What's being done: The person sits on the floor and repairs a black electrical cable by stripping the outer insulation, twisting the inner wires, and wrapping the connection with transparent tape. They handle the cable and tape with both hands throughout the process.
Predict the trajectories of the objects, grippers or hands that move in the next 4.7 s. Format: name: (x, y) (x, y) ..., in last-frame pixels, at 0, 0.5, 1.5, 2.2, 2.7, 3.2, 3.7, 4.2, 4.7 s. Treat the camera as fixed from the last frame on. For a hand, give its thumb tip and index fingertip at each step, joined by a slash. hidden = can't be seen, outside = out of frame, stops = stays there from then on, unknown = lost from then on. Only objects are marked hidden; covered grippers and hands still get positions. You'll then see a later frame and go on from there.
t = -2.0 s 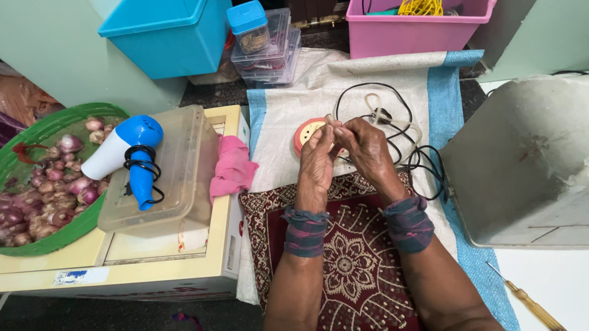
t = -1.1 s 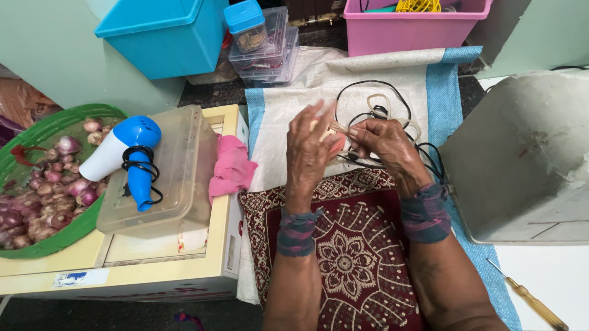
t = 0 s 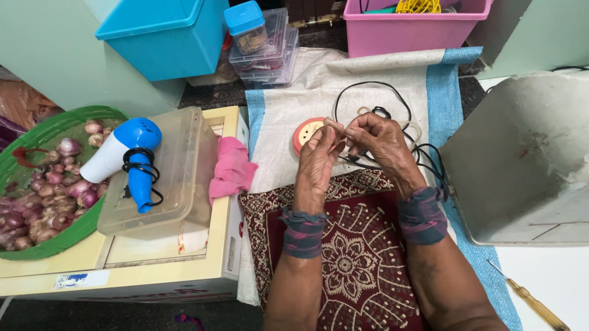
translucent beige tape strip: (335, 126) (323, 124) (350, 140) (325, 125) (326, 124) (354, 140) (353, 141) (341, 125) (325, 126)
left hand: (329, 130)/(336, 128) (321, 128)/(333, 121) (346, 143)/(349, 143) (317, 127)/(332, 125) (323, 127)/(337, 121) (355, 146)/(356, 124) (353, 148)/(349, 148) (338, 131)/(347, 134) (322, 128)/(334, 123)
right hand: (349, 129)/(348, 132) (339, 128)/(333, 130) (357, 130)/(354, 134) (338, 133)/(336, 135) (342, 133)/(336, 132) (354, 139)/(353, 138) (358, 139)/(359, 141) (358, 125)/(354, 127) (340, 136)/(337, 135)

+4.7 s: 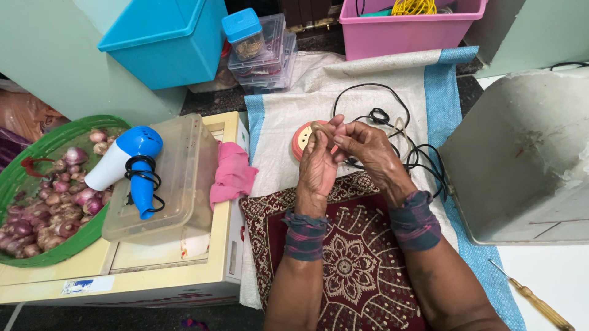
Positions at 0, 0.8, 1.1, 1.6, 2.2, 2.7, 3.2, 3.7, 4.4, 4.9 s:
translucent beige tape strip: (321, 130) (335, 131) (334, 141) (337, 146) (341, 141) (347, 143) (335, 134) (333, 135) (339, 140) (332, 143)
left hand: (318, 132)/(330, 126) (333, 134)/(329, 119) (341, 144)/(335, 128) (340, 147)/(339, 138) (326, 142)/(327, 135) (330, 145)/(339, 139) (332, 137)/(344, 134) (329, 132)/(331, 123) (337, 139)/(342, 136) (322, 135)/(327, 133)
right hand: (336, 139)/(333, 138) (347, 138)/(346, 134) (346, 144)/(347, 134) (347, 149)/(347, 138) (364, 142)/(359, 134) (356, 148)/(344, 133) (340, 141)/(329, 128) (339, 137)/(335, 127) (342, 150)/(343, 125) (350, 149)/(345, 134)

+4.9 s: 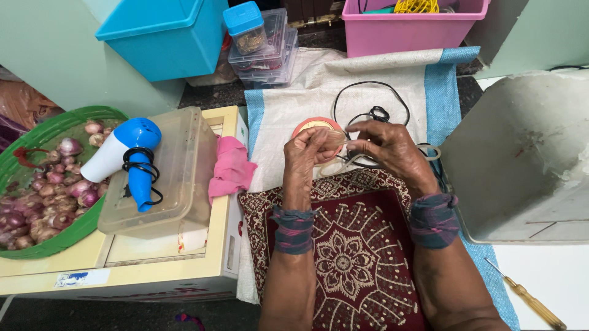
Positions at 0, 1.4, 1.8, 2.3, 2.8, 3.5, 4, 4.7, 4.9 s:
translucent beige tape strip: (333, 140) (355, 143) (353, 143) (353, 143) (339, 126) (336, 121) (333, 122) (335, 139) (336, 141)
left hand: (324, 132)/(328, 130) (349, 151)/(348, 134) (350, 150)/(349, 134) (341, 148)/(348, 135) (326, 132)/(333, 117) (330, 128)/(325, 114) (337, 130)/(331, 112) (346, 148)/(344, 125) (342, 144)/(340, 129)
right hand: (351, 146)/(347, 131) (363, 136)/(356, 135) (365, 135)/(359, 136) (364, 134)/(356, 135) (354, 134)/(343, 119) (342, 134)/(334, 122) (343, 133)/(336, 119) (348, 143)/(340, 146) (350, 138)/(344, 141)

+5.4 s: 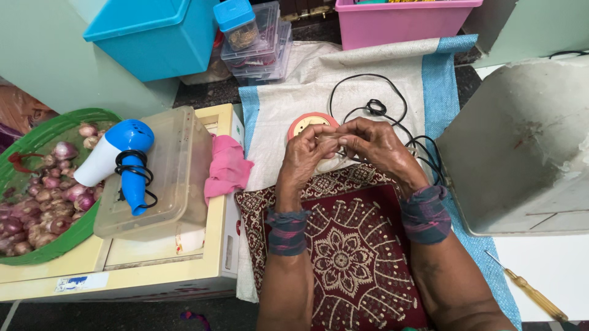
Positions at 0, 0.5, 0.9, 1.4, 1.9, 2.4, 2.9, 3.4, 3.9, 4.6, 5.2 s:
translucent beige tape strip: (329, 139) (303, 115) (272, 109) (327, 121) (332, 121) (328, 121) (327, 117) (354, 104) (354, 110) (355, 143) (343, 134)
left hand: (334, 140)/(334, 130) (284, 124)/(278, 115) (247, 127)/(240, 122) (319, 128)/(315, 119) (321, 126)/(318, 117) (319, 126)/(314, 119) (328, 127)/(323, 118) (362, 133)/(358, 110) (360, 134)/(356, 121) (352, 150)/(357, 130) (344, 140)/(340, 125)
right hand: (342, 140)/(337, 134) (377, 128)/(373, 127) (421, 95)/(420, 98) (364, 113)/(359, 98) (356, 118)/(353, 116) (350, 125)/(348, 123) (338, 132)/(336, 116) (366, 119)/(353, 103) (367, 121)/(357, 103) (360, 144)/(345, 136) (353, 140)/(345, 128)

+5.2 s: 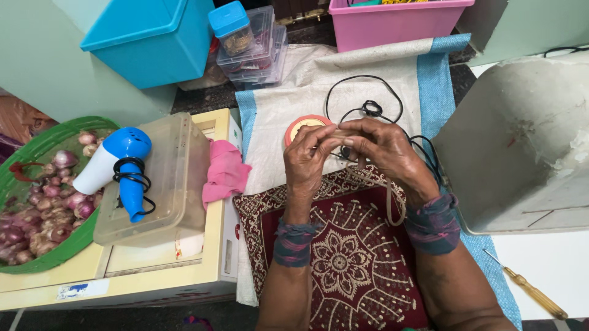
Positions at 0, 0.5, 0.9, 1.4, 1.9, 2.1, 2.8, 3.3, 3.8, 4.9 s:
translucent beige tape strip: (339, 136) (348, 135) (301, 124) (314, 129) (326, 136) (332, 138) (342, 141) (341, 142) (341, 141) (333, 142)
left hand: (340, 142)/(335, 127) (338, 140)/(337, 122) (301, 133)/(290, 115) (310, 138)/(304, 119) (324, 145)/(321, 127) (331, 147)/(328, 127) (343, 153)/(344, 126) (334, 148)/(336, 132) (333, 143)/(337, 130) (325, 140)/(324, 129)
right hand: (348, 142)/(340, 130) (353, 142)/(345, 132) (354, 145)/(348, 144) (402, 108)/(406, 106) (339, 154)/(337, 143) (346, 151)/(343, 153) (355, 138)/(351, 137) (352, 143)/(349, 134) (351, 143)/(346, 131) (350, 151)/(346, 151)

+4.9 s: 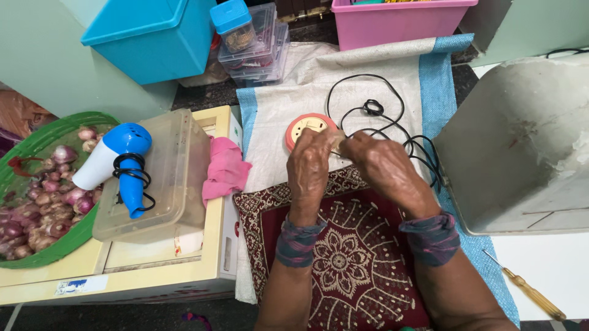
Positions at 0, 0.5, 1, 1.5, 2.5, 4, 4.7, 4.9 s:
translucent beige tape strip: (337, 141) (357, 149) (336, 135) (346, 144) (340, 135) (355, 150) (350, 140) (340, 133)
left hand: (328, 138)/(328, 128) (348, 148)/(353, 143) (326, 135)/(326, 131) (334, 141)/(337, 136) (329, 134)/(331, 131) (351, 147)/(352, 145) (339, 135)/(337, 134) (329, 132)/(328, 132)
right hand: (353, 150)/(349, 150) (360, 133)/(356, 136) (338, 148)/(337, 151) (361, 138)/(359, 139) (340, 144)/(337, 153) (358, 137)/(359, 136) (345, 141)/(344, 151) (339, 142)/(339, 156)

